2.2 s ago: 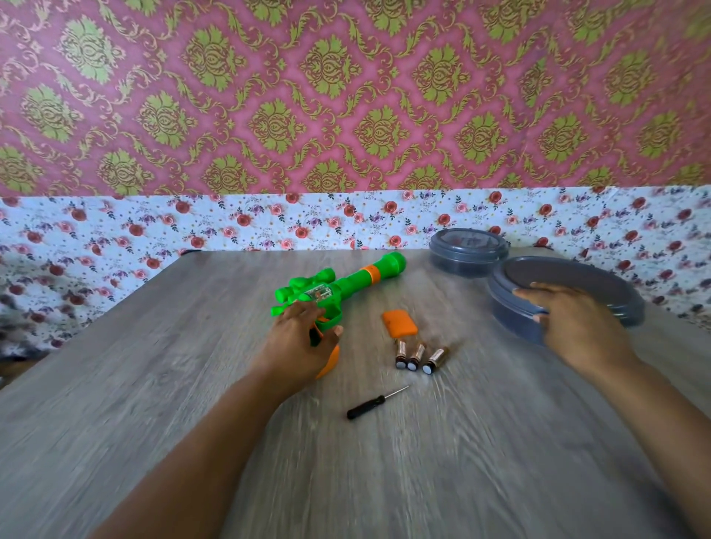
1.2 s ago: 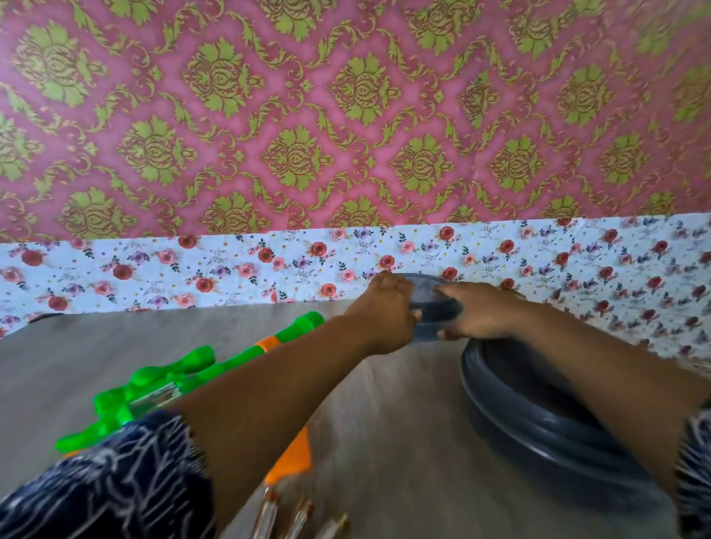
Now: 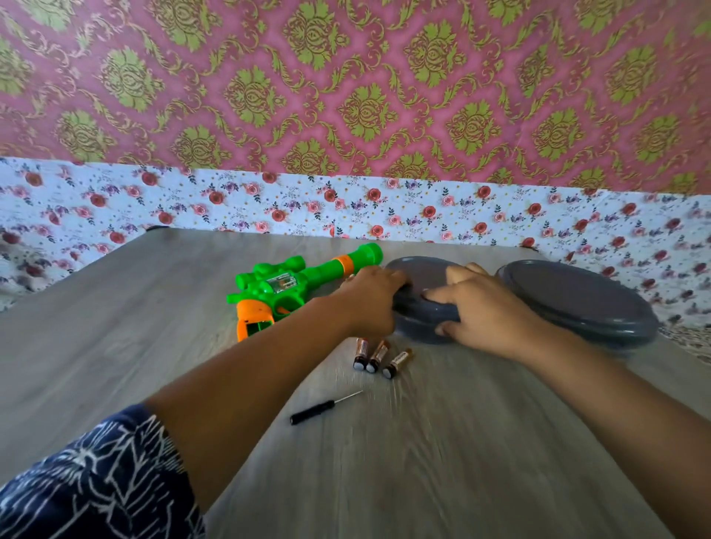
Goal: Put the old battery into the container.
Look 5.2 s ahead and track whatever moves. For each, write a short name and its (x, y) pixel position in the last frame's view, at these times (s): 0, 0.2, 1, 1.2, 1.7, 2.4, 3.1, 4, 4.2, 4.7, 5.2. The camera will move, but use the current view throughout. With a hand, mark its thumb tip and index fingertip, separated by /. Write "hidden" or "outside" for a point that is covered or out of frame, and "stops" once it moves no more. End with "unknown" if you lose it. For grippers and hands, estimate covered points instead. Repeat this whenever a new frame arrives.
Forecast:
small round gray lid: (425, 281) (426, 285) (427, 280) (426, 277) (427, 270) (430, 267) (437, 249) (437, 264) stops
copper and black battery: (361, 353) (361, 353) (361, 353) (361, 353) (361, 353) (361, 353) (361, 353) (361, 353) (361, 356) (368, 355) (384, 305)
pair of copper and black batteries: (388, 360) (388, 360) (388, 360) (388, 360) (388, 360) (388, 360) (388, 360) (388, 360) (388, 360) (388, 361) (428, 313)
left hand: (389, 317)/(407, 284) (400, 325)/(406, 281) (416, 331)/(371, 254) (412, 335)/(370, 256) (413, 316)/(369, 260) (407, 322)/(387, 286) (384, 318)/(394, 285) (364, 346)/(391, 309) (373, 368)/(386, 324) (373, 367)/(399, 338) (386, 323)/(399, 287)
right hand: (428, 324)/(412, 290) (425, 331)/(420, 293) (416, 321)/(435, 314) (420, 306)/(438, 305) (431, 292)/(434, 269) (444, 285)/(438, 260) (444, 257)/(442, 240) (385, 349)/(409, 337) (388, 367)/(408, 352) (371, 375)/(383, 346) (408, 330)/(416, 300)

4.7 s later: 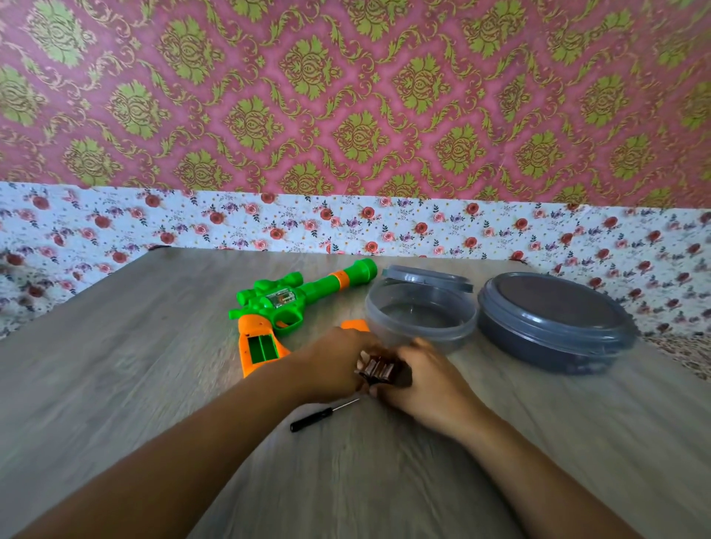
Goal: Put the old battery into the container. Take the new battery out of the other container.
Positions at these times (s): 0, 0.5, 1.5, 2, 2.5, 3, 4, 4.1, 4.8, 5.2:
small round gray lid: (428, 278) (428, 278) (428, 278) (428, 276) (428, 287) (422, 296) stops
copper and black battery: (363, 365) (378, 317) (404, 318) (404, 318) (404, 318) hidden hidden hidden hidden hidden
pair of copper and black batteries: (382, 370) (418, 322) (430, 320) (427, 320) (427, 320) hidden hidden hidden hidden hidden
left hand: (368, 376)/(393, 348) (380, 333)/(392, 299) (400, 295)/(416, 285) (410, 325)/(404, 278) (411, 331)/(389, 264) (400, 339)/(404, 283) (402, 328)/(416, 280) (418, 340)/(406, 274) (411, 352)/(399, 280) (400, 326)/(414, 279)
right hand: (366, 384)/(377, 356) (399, 339)/(407, 311) (426, 309)/(440, 302) (433, 285)/(438, 274) (430, 295)/(419, 274) (427, 348)/(420, 269) (430, 350)/(429, 277) (426, 349)/(430, 275) (436, 353)/(441, 279) (435, 346)/(438, 283)

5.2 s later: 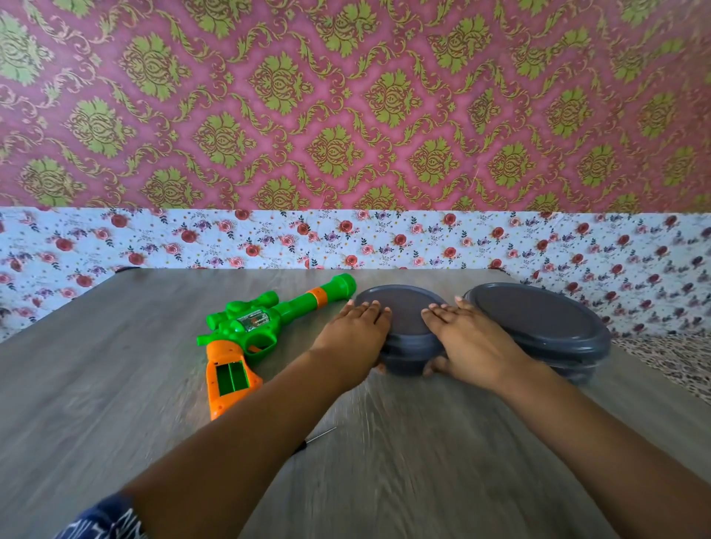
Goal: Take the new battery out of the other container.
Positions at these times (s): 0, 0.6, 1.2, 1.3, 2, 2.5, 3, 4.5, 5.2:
small gray plastic container: (405, 349) (408, 348) (411, 346) (406, 348) (415, 312) (420, 284) stops
small round gray lid: (404, 310) (408, 313) (410, 313) (404, 312) (415, 284) (420, 265) stops
large gray plastic container: (538, 350) (538, 350) (538, 350) (538, 350) (538, 350) (538, 350) (538, 350) (475, 377) (466, 377)
large round gray lid: (537, 316) (537, 316) (537, 316) (537, 316) (537, 316) (537, 316) (537, 316) (480, 337) (469, 340)
left hand: (378, 345)/(391, 295) (383, 349)/(393, 296) (384, 348)/(390, 289) (380, 346)/(392, 294) (402, 340)/(410, 287) (395, 308)/(415, 268) (461, 344)/(435, 296) (493, 420)/(428, 353) (472, 408)/(383, 322)
right hand: (415, 364)/(416, 298) (395, 291)/(415, 306) (434, 306)/(415, 292) (432, 321)/(425, 320) (440, 317)/(430, 310) (438, 292)/(433, 286) (464, 329)/(477, 294) (466, 400)/(469, 329) (446, 389)/(459, 362)

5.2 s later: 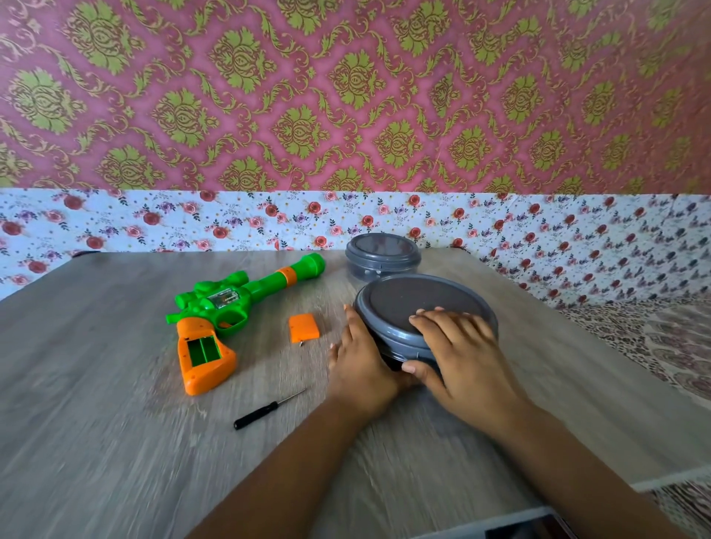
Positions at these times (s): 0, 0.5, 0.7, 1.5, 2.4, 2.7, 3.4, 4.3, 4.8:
large round gray lid: (425, 308) (425, 308) (425, 309) (442, 275) (457, 286) stops
left hand: (427, 365)/(348, 294) (433, 374)/(361, 303) (434, 372)/(361, 305) (431, 372)/(356, 291) (423, 323)/(403, 329) (402, 330)/(410, 330) (404, 335)/(409, 341) (407, 336)/(413, 330) (410, 332)/(414, 326)
right hand: (402, 348)/(416, 327) (401, 352)/(421, 330) (397, 347)/(420, 330) (455, 289)/(458, 270) (429, 338)/(435, 339) (440, 352)/(441, 349) (449, 356)/(436, 348) (456, 338)/(449, 340) (439, 338)/(440, 338)

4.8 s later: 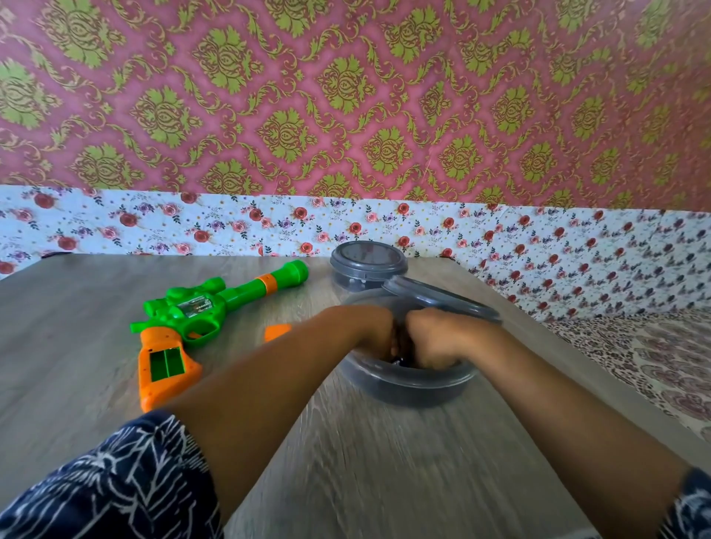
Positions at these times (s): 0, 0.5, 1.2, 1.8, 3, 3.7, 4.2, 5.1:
large round gray lid: (441, 299) (441, 299) (441, 299) (441, 299) (441, 299) (404, 312) (397, 322) (400, 326)
purple battery: hidden hidden hidden (286, 365) (291, 378) stops
left hand: (392, 347)/(396, 340) (392, 344)/(393, 323) (380, 326)/(379, 301) (253, 362)/(249, 352) (278, 354)/(286, 329) (371, 370)/(338, 313) (357, 378)/(344, 331) (355, 380)/(356, 337)
right hand: (420, 354)/(421, 355) (413, 352)/(408, 348) (414, 357)/(408, 355) (282, 390)/(287, 366) (354, 306)/(350, 300) (388, 344)/(394, 307) (363, 360)/(365, 327) (374, 400)/(371, 314)

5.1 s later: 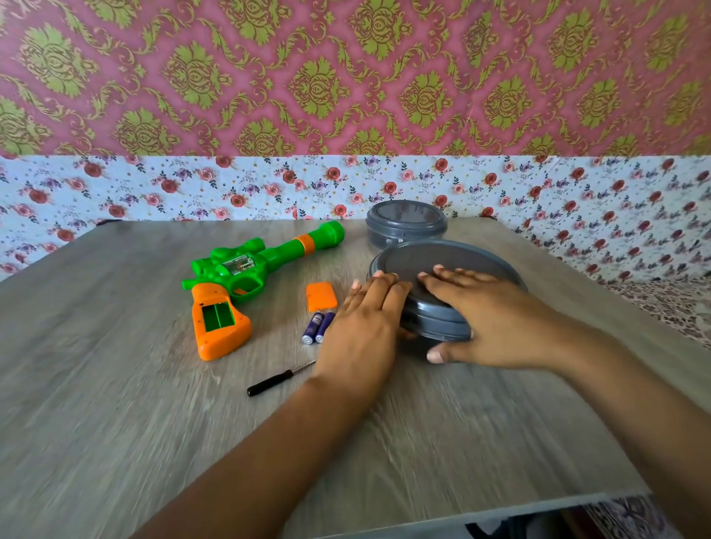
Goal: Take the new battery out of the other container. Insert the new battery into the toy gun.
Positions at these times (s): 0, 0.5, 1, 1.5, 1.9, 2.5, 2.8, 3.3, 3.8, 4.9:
green and orange toy gun: (247, 264) (247, 264) (247, 264) (247, 264) (247, 264) (247, 264) (247, 264) (245, 265) (255, 247) (258, 243)
large gray plastic container: (444, 316) (445, 322) (444, 321) (441, 319) (467, 307) (485, 294) stops
large round gray lid: (447, 279) (442, 284) (441, 282) (444, 281) (472, 269) (491, 259) stops
purple battery: (335, 332) (335, 332) (335, 332) (335, 332) (335, 332) (335, 332) (335, 332) (336, 328) (345, 320) (258, 277)
left hand: (400, 334)/(398, 292) (404, 339)/(403, 292) (409, 330)/(407, 280) (410, 333)/(401, 279) (434, 309)/(434, 261) (433, 287)/(432, 242) (300, 307)/(288, 262) (263, 308)/(202, 303) (245, 293)/(224, 304) (203, 250)/(218, 253)
right hand: (421, 352)/(415, 268) (403, 248)/(402, 233) (411, 231)/(416, 236) (433, 299)/(423, 267) (465, 313)/(462, 274) (475, 310)/(480, 254) (357, 331)/(374, 299) (315, 343)/(334, 331) (326, 335)/(341, 321) (257, 277)/(260, 267)

